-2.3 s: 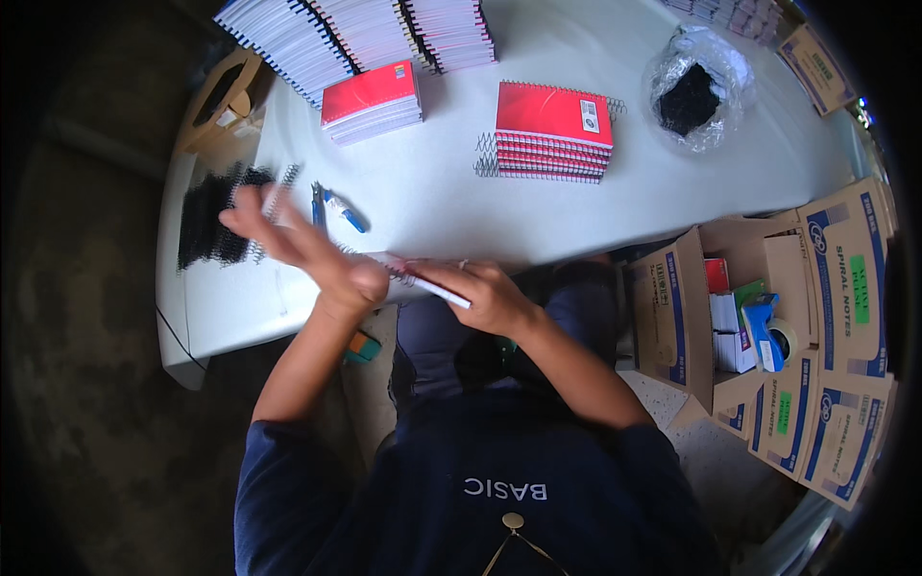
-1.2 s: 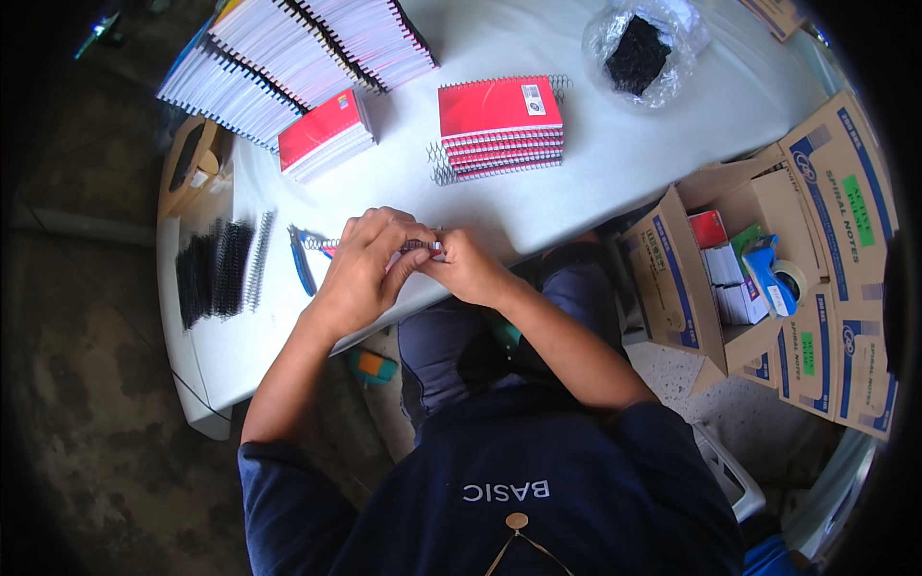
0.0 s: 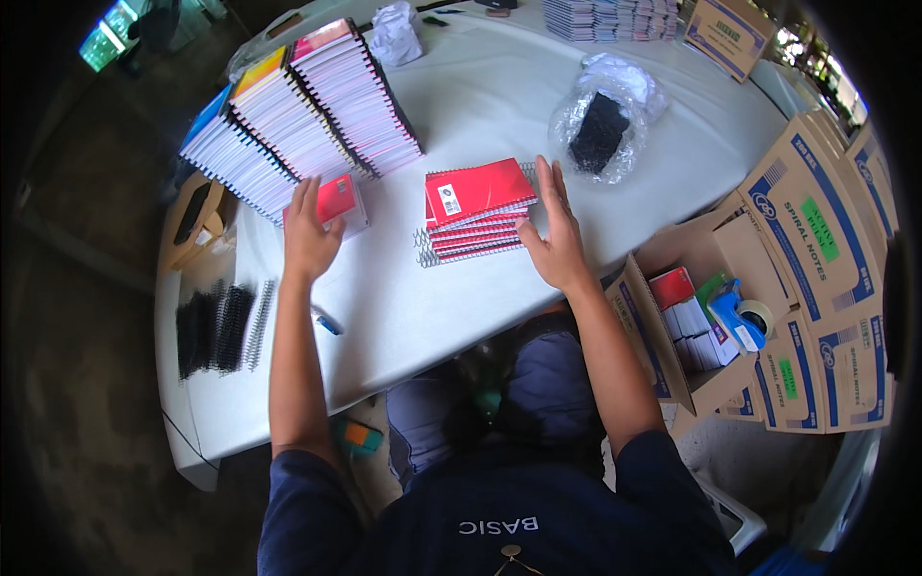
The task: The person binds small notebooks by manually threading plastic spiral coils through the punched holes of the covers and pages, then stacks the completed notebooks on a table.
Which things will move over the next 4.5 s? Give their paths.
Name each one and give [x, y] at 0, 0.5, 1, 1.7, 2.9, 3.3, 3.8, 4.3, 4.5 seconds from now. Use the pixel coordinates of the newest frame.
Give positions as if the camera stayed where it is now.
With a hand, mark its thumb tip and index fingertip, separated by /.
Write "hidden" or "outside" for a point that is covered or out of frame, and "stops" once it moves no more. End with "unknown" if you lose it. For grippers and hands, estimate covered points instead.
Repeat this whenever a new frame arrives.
small red notebook: [326, 200] [372, 282] [406, 306] [397, 305] [394, 306] [388, 326] [390, 370] stops
black spiral coil: hidden hidden hidden [255, 314] [307, 310] [311, 318] [317, 367] [334, 345] [350, 356]
left hand: [339, 214]/[329, 180] [339, 298]/[359, 289] [391, 318]/[374, 280] [262, 304]/[248, 302] [337, 295]/[335, 294] [393, 343]/[339, 285] [394, 384]/[318, 338] [437, 408]/[367, 354] [417, 391]/[333, 331]
right hand: [525, 224]/[541, 164] [416, 331]/[391, 291] [430, 305]/[420, 287] [415, 306]/[399, 282] [417, 306]/[398, 289] [420, 328]/[401, 306] [413, 365]/[387, 350] [409, 365]/[389, 345] [405, 370]/[384, 349]

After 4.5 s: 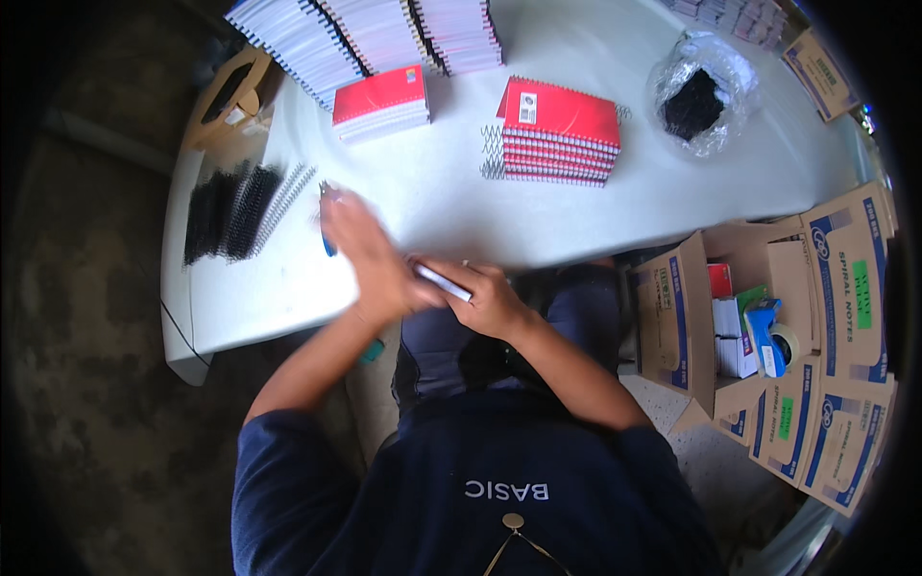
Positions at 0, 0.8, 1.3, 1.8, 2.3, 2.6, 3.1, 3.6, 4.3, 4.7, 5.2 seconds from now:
small red notebook: [429, 279] [430, 259] [417, 233] [419, 240] [421, 230] [495, 90] [556, 111] [561, 119] [558, 110] stops
black spiral coil: [377, 261] [404, 244] [409, 221] [414, 221] [416, 216] [537, 59] [564, 87] stops
left hand: [445, 314]/[364, 228] [475, 314]/[420, 219] [452, 247]/[461, 228] [449, 245]/[463, 227] [448, 231]/[456, 193] [485, 114]/[486, 94] [513, 90]/[503, 81] [499, 82]/[504, 72] [527, 109]/[500, 96] [510, 100]/[501, 93] [497, 105]/[505, 136]
right hand: [436, 287]/[419, 259] [434, 274]/[418, 234] [426, 247]/[424, 237] [426, 246]/[430, 238] [433, 244]/[432, 229] [582, 137]/[604, 112] [606, 123]/[610, 114] [609, 125]/[616, 120] [602, 125]/[622, 118] [594, 127]/[612, 116] [613, 122]/[613, 111]

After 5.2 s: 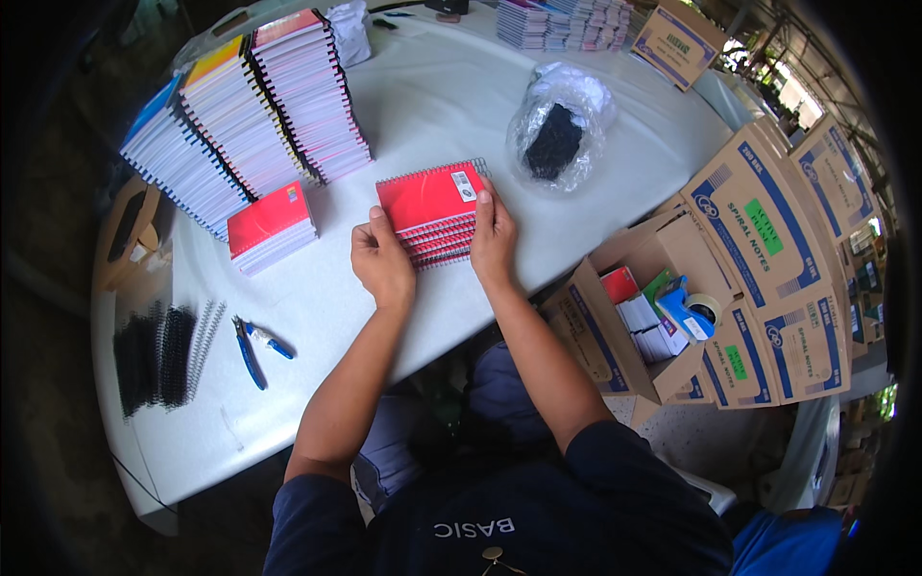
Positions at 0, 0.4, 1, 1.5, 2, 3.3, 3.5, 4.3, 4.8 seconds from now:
small red notebook: [268, 217] [268, 217] [253, 235] [361, 334] [354, 334] [365, 324] [366, 326] [366, 355] [363, 392]
black spiral coil: hidden hidden hidden hidden [188, 350] [267, 368] [271, 374] [268, 351] [287, 384]
left hand: [377, 207]/[390, 234] [375, 211]/[383, 246] [256, 252]/[249, 241] [338, 349]/[336, 325] [197, 336]/[187, 335] [290, 324]/[294, 340] [297, 316]/[303, 346] [381, 413]/[322, 354] [363, 400]/[281, 348]
right hand: [483, 192]/[481, 179] [486, 210]/[483, 196] [404, 291]/[431, 243] [379, 329]/[370, 314] [376, 329]/[356, 308] [383, 322]/[366, 300] [385, 325]/[367, 306] [382, 354]/[364, 335] [374, 384]/[349, 373]

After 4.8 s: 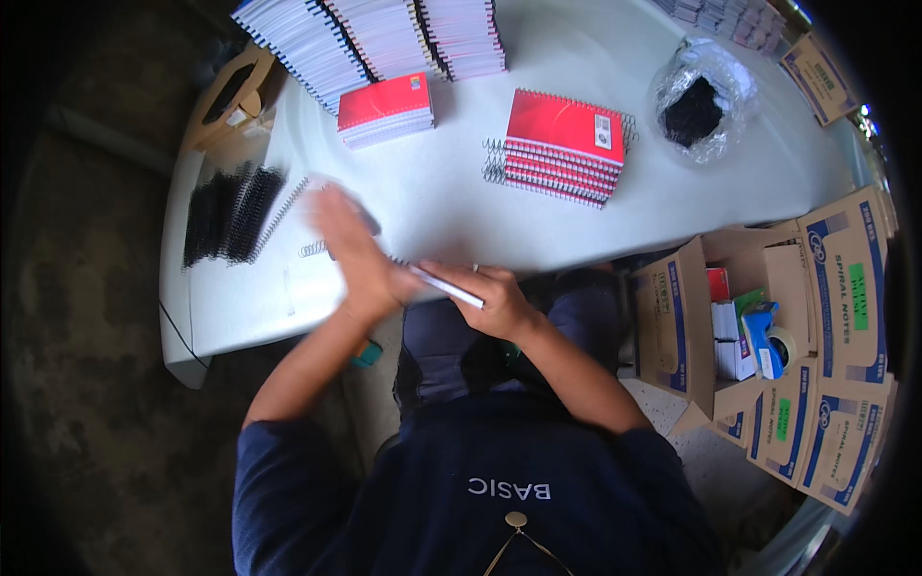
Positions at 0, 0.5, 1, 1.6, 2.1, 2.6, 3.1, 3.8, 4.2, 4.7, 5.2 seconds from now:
small red notebook: [439, 284] [438, 280] [424, 250] [441, 251] [465, 251] [531, 202] [569, 121] stops
small red notebook: [383, 101] [383, 101] [383, 101] [383, 101] [383, 101] [383, 101] [383, 101] [475, 204] [474, 213] [468, 210] [464, 217]
black spiral coil: [363, 253] [383, 257] [419, 238] [430, 244] [440, 247] [529, 185] [580, 101] stops
black spiral coil: [279, 219] [279, 219] [279, 219] [279, 219] [279, 219] [279, 219] [279, 219] [279, 219] [279, 219] [333, 225] [348, 226]
left hand: [435, 297]/[367, 221] [469, 335]/[422, 251] [493, 325]/[472, 247] [474, 261]/[483, 239] [487, 263]/[492, 243] [513, 193]/[510, 145] [518, 134]/[498, 109] [387, 207]/[392, 171] [397, 217]/[399, 192] [344, 203]/[353, 217] [376, 179]/[381, 218]
right hand: [452, 284]/[431, 263] [453, 281]/[431, 255] [442, 273]/[433, 243] [446, 254]/[444, 244] [460, 263]/[454, 246] [544, 211]/[552, 180] [603, 158]/[620, 131] [475, 231]/[473, 198] [486, 225]/[473, 200] [477, 225]/[462, 192] [478, 227]/[459, 204]

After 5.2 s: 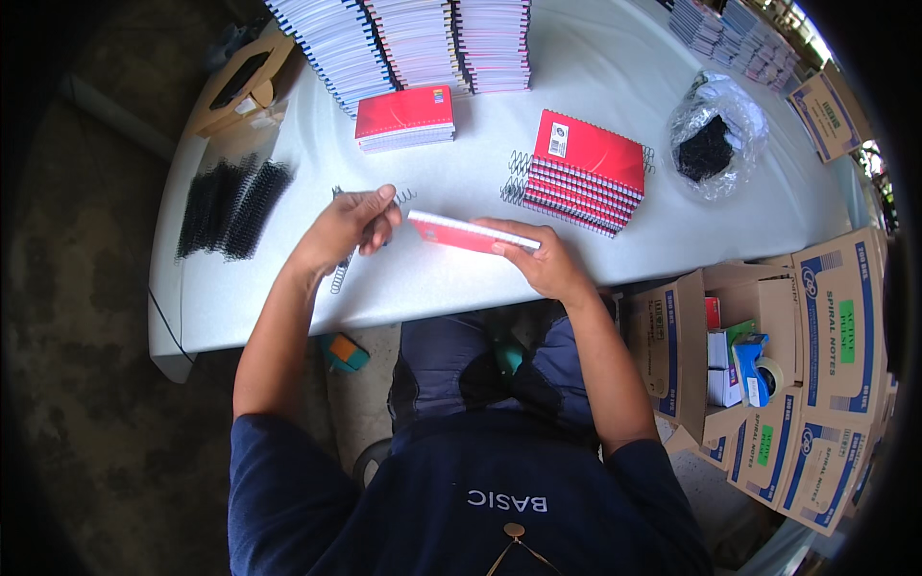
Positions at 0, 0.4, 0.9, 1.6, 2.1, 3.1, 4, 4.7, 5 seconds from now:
small red notebook: [473, 233] [475, 230] [473, 233] [433, 294] [418, 292] [428, 252] [531, 217] [571, 77] [583, 151]
black spiral coil: [360, 233] [357, 243] [358, 221] [365, 263] [366, 267] [426, 246] [530, 210] [609, 67] [600, 131]
left hand: [394, 188]/[394, 228] [397, 198]/[387, 241] [403, 213]/[400, 210] [399, 286]/[331, 223] [431, 322]/[369, 248] [477, 282]/[494, 259] [493, 220]/[492, 195] [590, 112]/[581, 75] [588, 170]/[581, 131]
right hand: [492, 247]/[475, 221] [495, 248]/[478, 218] [492, 246]/[474, 218] [464, 303]/[435, 274] [453, 309]/[432, 276] [453, 276]/[449, 259] [590, 231]/[593, 208] [647, 170]/[661, 150] [643, 182]/[648, 165]

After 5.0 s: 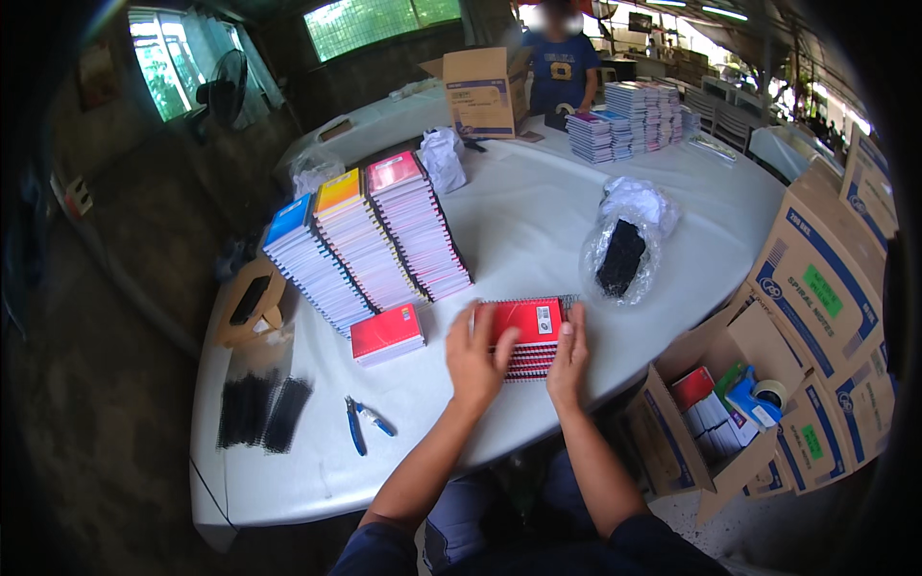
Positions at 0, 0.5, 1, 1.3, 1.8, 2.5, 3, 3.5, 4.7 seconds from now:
small red notebook: [385, 330] [385, 330] [385, 330] [385, 330] [385, 330] [432, 400] [449, 419] [455, 418] [465, 410]
left hand: [521, 339]/[506, 311] [477, 328]/[474, 332] [465, 328]/[472, 344] [460, 329]/[471, 352] [432, 325]/[428, 321] [390, 396]/[403, 389] [426, 427]/[410, 398] [431, 426]/[424, 409] [388, 410]/[395, 426]
right hand: [567, 326]/[572, 307] [553, 336]/[564, 312] [553, 340]/[566, 314] [556, 338]/[563, 316] [566, 337]/[574, 315] [455, 430]/[436, 399] [469, 426]/[463, 409] [461, 425]/[449, 405] [469, 415]/[463, 400]

